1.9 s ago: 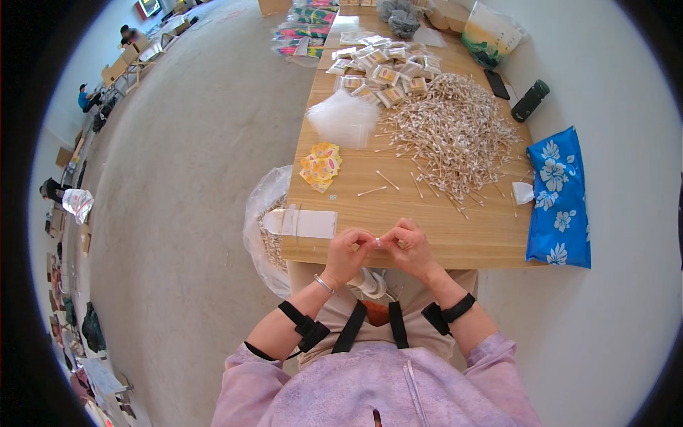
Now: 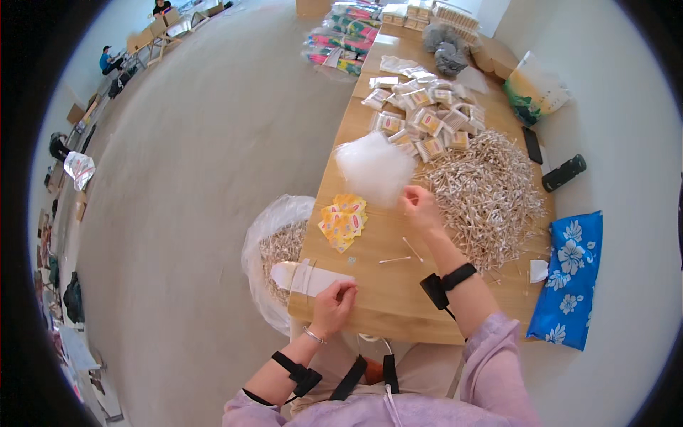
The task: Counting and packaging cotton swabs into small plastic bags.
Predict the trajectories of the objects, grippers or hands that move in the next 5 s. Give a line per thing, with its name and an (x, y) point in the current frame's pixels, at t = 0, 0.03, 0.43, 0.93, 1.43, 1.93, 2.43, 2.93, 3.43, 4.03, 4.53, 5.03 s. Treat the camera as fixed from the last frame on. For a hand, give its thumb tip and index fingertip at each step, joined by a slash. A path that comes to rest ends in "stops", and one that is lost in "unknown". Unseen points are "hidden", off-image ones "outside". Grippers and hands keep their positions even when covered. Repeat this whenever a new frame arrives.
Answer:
small clear plastic bag: hidden hidden (389, 179) (401, 190) (313, 259) (286, 265) (273, 260) (282, 257) (260, 260) (270, 267) stops
left hand: (352, 289)/(353, 286) (352, 290)/(353, 287) (354, 292)/(354, 288) (355, 288)/(354, 285) (321, 278)/(312, 266) (300, 282)/(293, 275) (281, 279)/(278, 278) (281, 276)/(277, 281) (258, 274)/(262, 278) (276, 273)/(285, 277) (281, 277)/(288, 279) (288, 281)/(291, 284)
right hand: (403, 198)/(413, 181) (394, 202)/(405, 182) (384, 198)/(395, 180) (425, 194)/(423, 192) (334, 256)/(338, 250) (297, 269)/(301, 273) (291, 277)/(297, 277) (292, 274)/(294, 272) (279, 261)/(281, 262) (293, 259)/(292, 258) stops

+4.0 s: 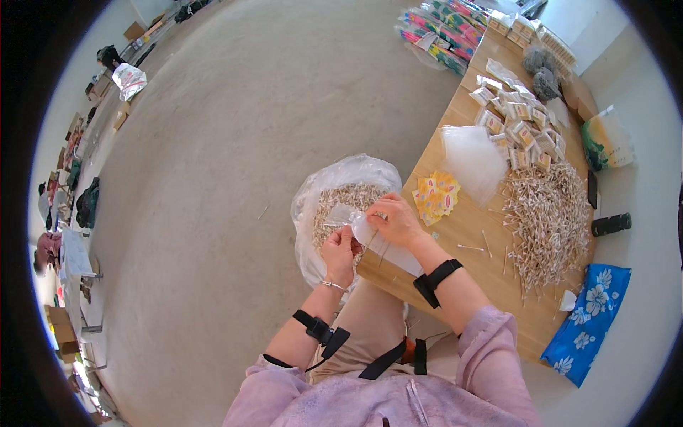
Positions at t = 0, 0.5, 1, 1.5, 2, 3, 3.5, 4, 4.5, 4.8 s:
small clear plastic bag: (343, 218) (343, 213) (345, 214) (346, 221) (358, 224) (348, 221) stops
left hand: (347, 226)/(354, 232) (352, 231)/(357, 235) (358, 238)/(359, 241) (365, 240)/(364, 246) (373, 245)/(362, 223) (451, 275)/(454, 268) (453, 277)/(454, 271) (453, 278)/(456, 272) (457, 278)/(457, 273) (455, 271)/(456, 261)
right hand: (373, 217)/(372, 215) (372, 215)/(373, 212) (375, 216)/(375, 215) (377, 215)/(379, 215) (401, 219)/(395, 214) (518, 277)/(533, 272) (518, 240)/(537, 232) (487, 245)/(489, 233) (478, 260)/(487, 250) (481, 269)/(485, 266)

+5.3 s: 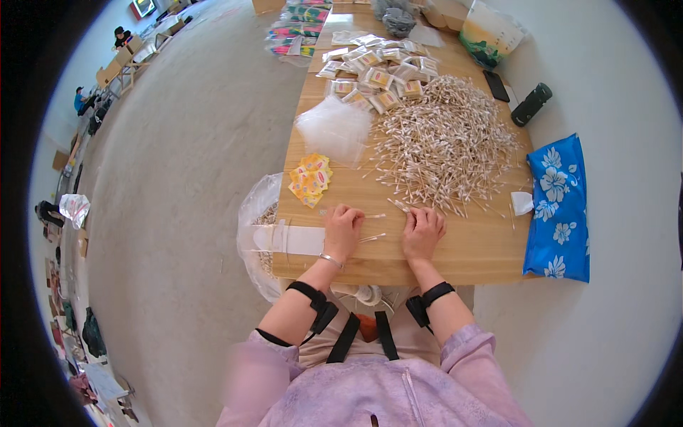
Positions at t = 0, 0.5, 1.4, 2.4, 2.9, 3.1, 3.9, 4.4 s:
bunch of cotton swabs: (410, 215) (367, 231) (380, 229) (375, 233) (382, 234) stops
left hand: (362, 220)/(361, 216) (371, 241)/(366, 223) (366, 235)/(366, 228) (371, 243)/(363, 217) (374, 241)/(377, 225) (376, 240)/(379, 224) (371, 241)/(379, 224) (370, 241)/(378, 221)
right hand: (410, 215)/(412, 212) (380, 226)/(376, 217) (392, 229)/(393, 226) (387, 211)/(385, 207) (404, 238)/(400, 232) (400, 240)/(398, 234) (396, 237)/(397, 234) (402, 255)/(406, 254)

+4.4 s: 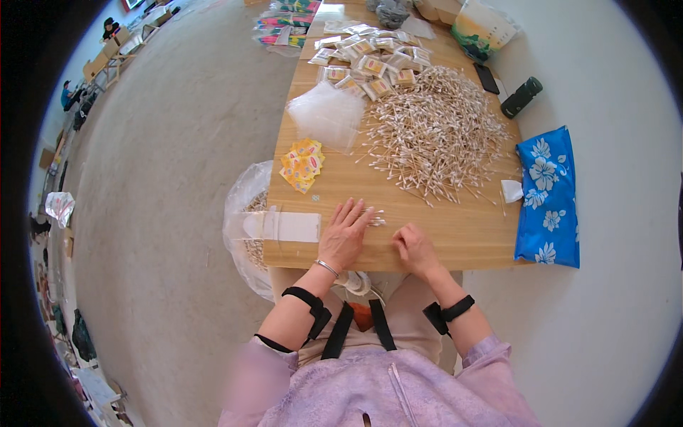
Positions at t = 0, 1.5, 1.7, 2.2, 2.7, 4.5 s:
bunch of cotton swabs: (372, 218) (357, 221) (360, 219) (354, 217) (356, 217) (354, 222)
left hand: (362, 228)/(369, 208) (329, 211)/(326, 193) (330, 210)/(327, 193) (329, 206)/(332, 192) (335, 209)/(334, 193) (323, 206)/(326, 192)
right hand: (394, 242)/(397, 241) (364, 240)/(371, 201) (367, 227)/(380, 192) (364, 214)/(375, 187) (363, 221)/(369, 219) (358, 227)/(369, 194)

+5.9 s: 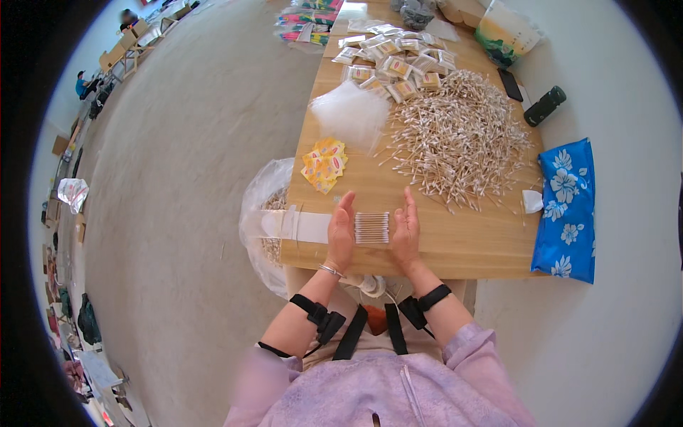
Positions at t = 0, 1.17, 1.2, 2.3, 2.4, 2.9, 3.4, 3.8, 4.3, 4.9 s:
right hand: (395, 213)/(404, 191) (387, 216)/(389, 196) (386, 216)/(388, 196) (355, 258)/(379, 213) (356, 259)/(378, 213) (360, 258)/(379, 214) (363, 255)/(379, 214) (366, 255)/(378, 214) unknown

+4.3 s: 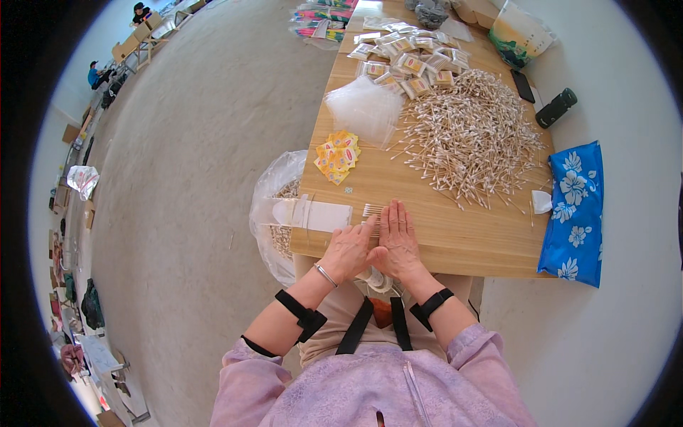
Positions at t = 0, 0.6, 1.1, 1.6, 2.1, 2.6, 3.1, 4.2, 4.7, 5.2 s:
bunch of cotton swabs: (377, 221) (377, 221) (378, 222) (374, 224) (372, 224) (365, 227) (325, 217) (319, 217) (304, 215) (289, 215)
left hand: (383, 251)/(372, 218) (373, 247)/(372, 210) (370, 240)/(371, 211) (365, 220)/(364, 202) (362, 210)/(364, 197) (350, 206)/(358, 195) (306, 196)/(318, 188) (295, 229)/(300, 201) (295, 228)/(293, 196) (285, 206)/(287, 202)

